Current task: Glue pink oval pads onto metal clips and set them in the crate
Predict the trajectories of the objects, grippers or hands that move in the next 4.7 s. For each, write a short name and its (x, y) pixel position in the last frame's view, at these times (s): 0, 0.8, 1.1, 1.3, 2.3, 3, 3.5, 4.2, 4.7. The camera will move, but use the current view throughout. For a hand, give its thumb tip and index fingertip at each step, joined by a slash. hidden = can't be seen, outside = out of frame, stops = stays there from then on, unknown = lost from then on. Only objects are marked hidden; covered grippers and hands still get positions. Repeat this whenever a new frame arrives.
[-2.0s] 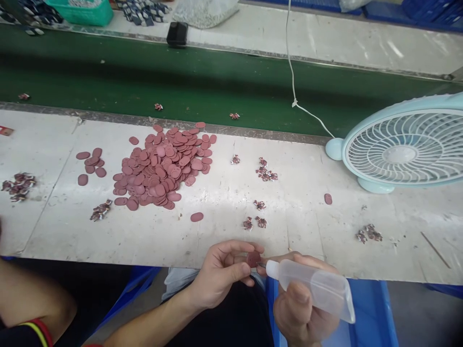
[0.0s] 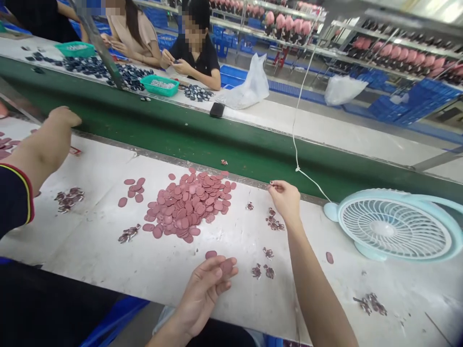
pink oval pad: (225, 268) (258, 292) (261, 297) (263, 298) outside outside hidden hidden hidden
metal clip with dark red trim: (272, 183) (269, 289) (274, 294) (277, 295) outside outside hidden hidden hidden
pink oval pad: (211, 254) (211, 254) (211, 254) (211, 254) (215, 256) (219, 265) (206, 266) (206, 272) (225, 282)
metal clip with dark red trim: (224, 162) (224, 162) (224, 162) (224, 162) (224, 162) (224, 162) (224, 162) (283, 180) hidden
left hand: (223, 268)/(224, 260) (255, 298)/(252, 288) (260, 301)/(257, 301) (261, 304)/(259, 305) (218, 267)/(219, 255) (227, 277)/(226, 263) (215, 267)/(212, 256) (207, 269)/(208, 263) (226, 276)/(230, 271)
right hand: (268, 187)/(268, 187) (263, 294)/(257, 287) (267, 298)/(262, 293) (269, 301)/(265, 298) outside outside outside (277, 178)/(280, 177) (328, 283)/(310, 278)

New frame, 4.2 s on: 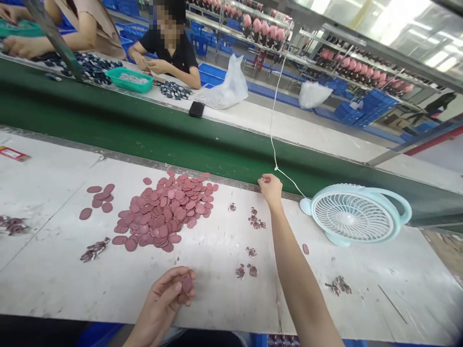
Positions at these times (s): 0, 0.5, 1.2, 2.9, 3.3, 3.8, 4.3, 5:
clear plastic glue bottle: hidden hidden (298, 302) hidden (300, 288) stops
pink oval pad: (187, 282) (209, 289) (243, 305) (250, 306) (245, 304) (224, 290) (232, 296) (248, 302)
metal clip with dark red trim: (252, 270) (252, 270) (252, 270) (252, 270) (252, 270) (252, 270) (258, 286) (250, 303)
left hand: (187, 279)/(188, 272) (208, 284)/(212, 276) (241, 312)/(240, 294) (247, 316)/(246, 299) (240, 307)/(240, 295) (219, 292)/(218, 281) (229, 297)/(230, 289) (244, 316)/(243, 305)
right hand: (257, 179)/(260, 178) (303, 275)/(288, 272) (309, 302)/(291, 291) unknown

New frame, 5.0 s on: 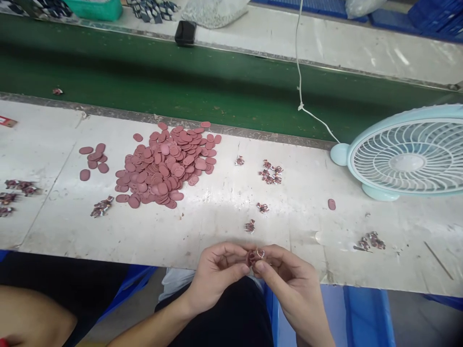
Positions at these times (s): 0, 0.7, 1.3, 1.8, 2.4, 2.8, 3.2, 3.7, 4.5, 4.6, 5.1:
clear plastic glue bottle: (322, 238) (322, 238) (322, 238) (322, 238) (322, 238) (322, 238) (322, 238) (322, 238) (281, 251) (278, 254) (317, 263)
pink oval pad: (252, 257) (252, 254) (323, 293) (332, 304) (319, 293) hidden hidden hidden hidden hidden hidden
metal clip with dark red trim: (258, 255) (257, 251) (333, 294) (335, 307) (320, 292) hidden hidden hidden hidden hidden hidden
small bunch of pink oval pads: hidden hidden (167, 197) (214, 221) (225, 226) (225, 230) (221, 228) (216, 222) (212, 227) stops
pink oval pad: hidden hidden hidden hidden hidden hidden hidden (227, 225) (259, 271) (256, 272) (248, 257)
left hand: (249, 269)/(248, 259) (249, 263)/(251, 261) (187, 215)/(179, 192) (220, 246)/(228, 222) (229, 235)/(233, 221) (233, 223)/(230, 216) (217, 233)/(219, 221) (224, 228)/(229, 227) (260, 269)/(263, 266) (260, 271)/(261, 263) (248, 251)/(250, 249)
right hand: (257, 261)/(255, 252) (258, 256)/(256, 251) (343, 299)/(333, 290) (339, 303)/(336, 300) (316, 286)/(319, 284) (359, 301)/(354, 298) (366, 259)/(336, 238) (337, 246)/(322, 237) (302, 244)/(272, 242) (300, 245)/(269, 243) (342, 272)/(306, 250)

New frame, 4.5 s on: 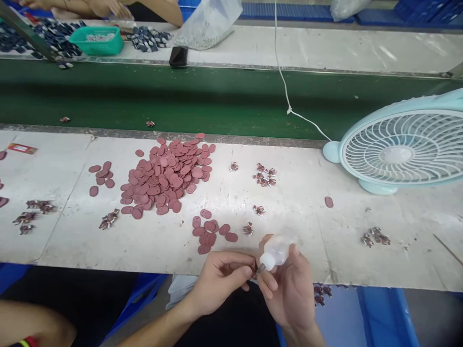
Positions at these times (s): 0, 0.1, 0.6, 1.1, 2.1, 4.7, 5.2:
clear plastic glue bottle: (277, 251) (273, 253) (310, 260) (297, 260) (259, 272) hidden (313, 235)
pink oval pad: (253, 271) (251, 272) (243, 258) (237, 261) (238, 265) (241, 266) (227, 249)
left hand: (254, 268)/(258, 266) (254, 270)/(256, 263) (242, 252)/(245, 250) (238, 259)/(244, 234) (239, 265)/(242, 248) (240, 266)/(244, 253) (225, 250)/(228, 241)
right hand: (290, 241)/(263, 241) (288, 242)/(260, 242) (325, 264)/(295, 246) (302, 256)/(279, 247) (264, 262)/(247, 261) unknown

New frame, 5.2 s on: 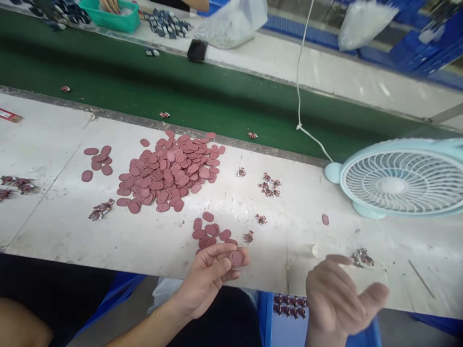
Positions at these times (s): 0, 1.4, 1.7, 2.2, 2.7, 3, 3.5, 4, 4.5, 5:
pink oval pad: (234, 258) (242, 266) (241, 270) (244, 271) (247, 270) (247, 269) (282, 274) (339, 327) (320, 308) (321, 308)
metal clip with dark red trim: (252, 135) (244, 267) (242, 273) (247, 273) (251, 275) (252, 272) (295, 281) (346, 332) (327, 313) (328, 311)
pink oval pad: hidden hidden hidden hidden hidden hidden hidden (218, 215) (228, 254) (220, 243)
left hand: (232, 260)/(235, 249) (239, 273)/(241, 258) (239, 279)/(237, 270) (241, 278)/(241, 278) (244, 281)/(244, 279) (243, 279)/(243, 277) (223, 243)/(228, 233) (220, 221)/(217, 213) (237, 253)/(232, 249) (222, 241)/(224, 228)
right hand: (360, 274)/(346, 262) (247, 268)/(245, 260) (246, 272)/(242, 264) (248, 272)/(247, 265) (252, 276)/(251, 268) (252, 273)/(251, 266) (294, 280)/(290, 274) (343, 325)/(341, 325) (316, 305)/(321, 305) (318, 301)/(322, 300)

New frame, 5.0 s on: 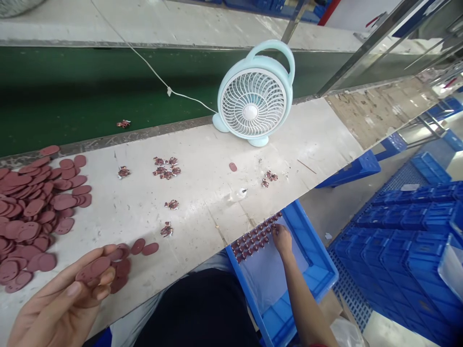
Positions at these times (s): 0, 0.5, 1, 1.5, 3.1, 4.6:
clear plastic glue bottle: (235, 196) (235, 196) (235, 196) (235, 196) (235, 196) (220, 247)
pink oval pad: (94, 270) (94, 281) (54, 303) (5, 312) (119, 284) (140, 266)
metal clip with dark red trim: (123, 123) (123, 123) (164, 121) hidden hidden hidden
left hand: (90, 268)/(98, 250) (85, 283)/(99, 264) (29, 314)/(71, 281) outside/(33, 287) (109, 288)/(122, 269) (132, 275)/(148, 255)
right hand: (271, 226)/(274, 223) (236, 229)/(235, 228) (117, 119)/(123, 112) (58, 156)/(60, 145) (232, 210)/(213, 207) (144, 281)/(156, 240)

